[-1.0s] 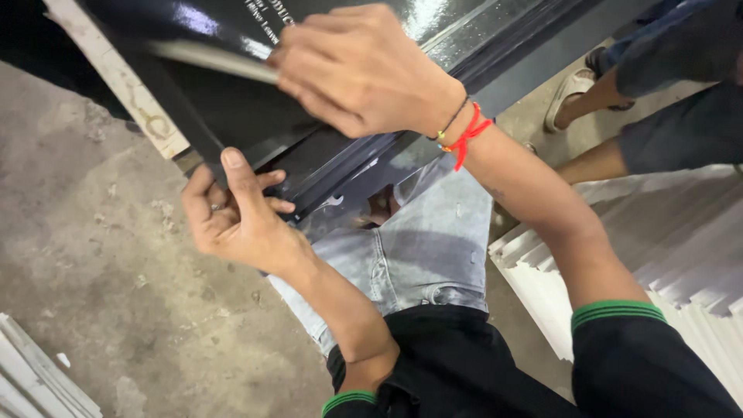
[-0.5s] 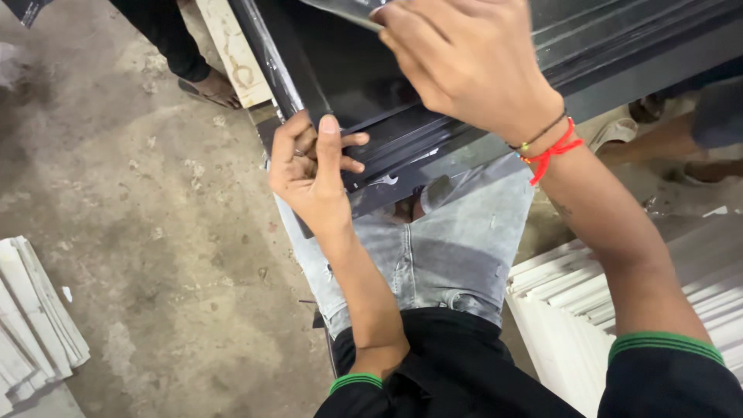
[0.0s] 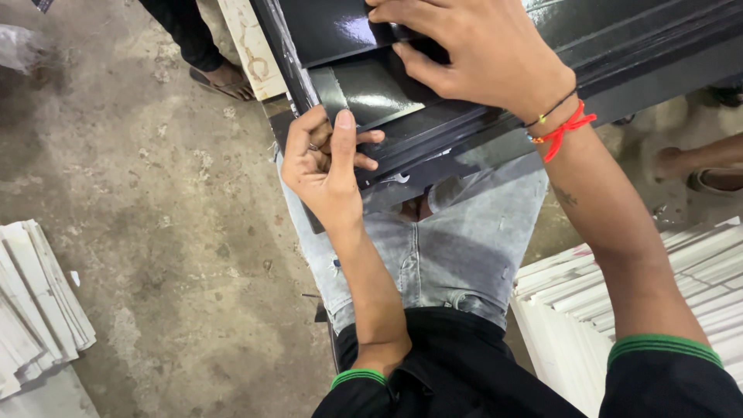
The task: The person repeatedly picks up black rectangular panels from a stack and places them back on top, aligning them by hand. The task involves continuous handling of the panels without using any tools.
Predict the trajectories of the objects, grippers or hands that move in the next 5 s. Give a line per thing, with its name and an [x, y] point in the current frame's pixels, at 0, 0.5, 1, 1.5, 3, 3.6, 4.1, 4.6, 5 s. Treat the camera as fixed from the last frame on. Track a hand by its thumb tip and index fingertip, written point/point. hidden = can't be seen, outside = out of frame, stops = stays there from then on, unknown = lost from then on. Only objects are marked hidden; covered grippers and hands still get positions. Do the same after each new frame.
glossy black rectangular panel: [418, 46] [422, 40] [425, 40] [429, 42] [427, 58] [430, 49] [448, 35] [449, 56] [454, 60]
left hand: [343, 118]/[336, 110] [340, 117]/[329, 105] [335, 127]/[326, 124] [335, 130]/[327, 127] [335, 99]/[312, 81] [353, 109]/[334, 76] [394, 107]/[342, 84] [385, 104]/[356, 88] [343, 121]/[339, 94]
right hand: [399, 48]/[381, 15] [402, 103]/[407, 48] [399, 105]/[408, 45] [406, 104]/[411, 45] [408, 99]/[417, 40] [419, 107]/[421, 38] [511, 23]/[510, 28] [419, 90]/[429, 27] [419, 136]/[413, 63]

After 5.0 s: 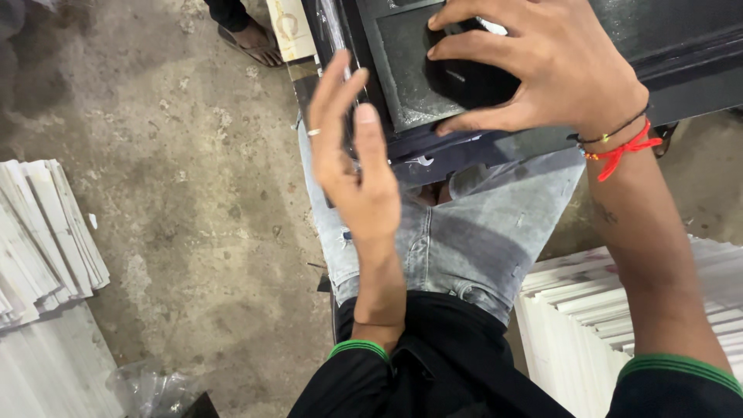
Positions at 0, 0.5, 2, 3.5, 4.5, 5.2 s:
glossy black rectangular panel: [493, 52] [496, 52] [476, 9] hidden hidden hidden
glossy black rectangular panel: hidden hidden [447, 75] [485, 38] [498, 44] [483, 49]
left hand: [364, 110]/[363, 79] [338, 126]/[349, 110] [403, 97]/[435, 72] [434, 86]/[436, 74] [432, 95]/[441, 84] [424, 107]/[436, 99]
right hand: [444, 132]/[448, 52] [458, 130]/[446, 61] [444, 32]/[436, 0] [480, 63]/[486, 50] [533, 1]/[538, 8] [456, 115]/[474, 40]

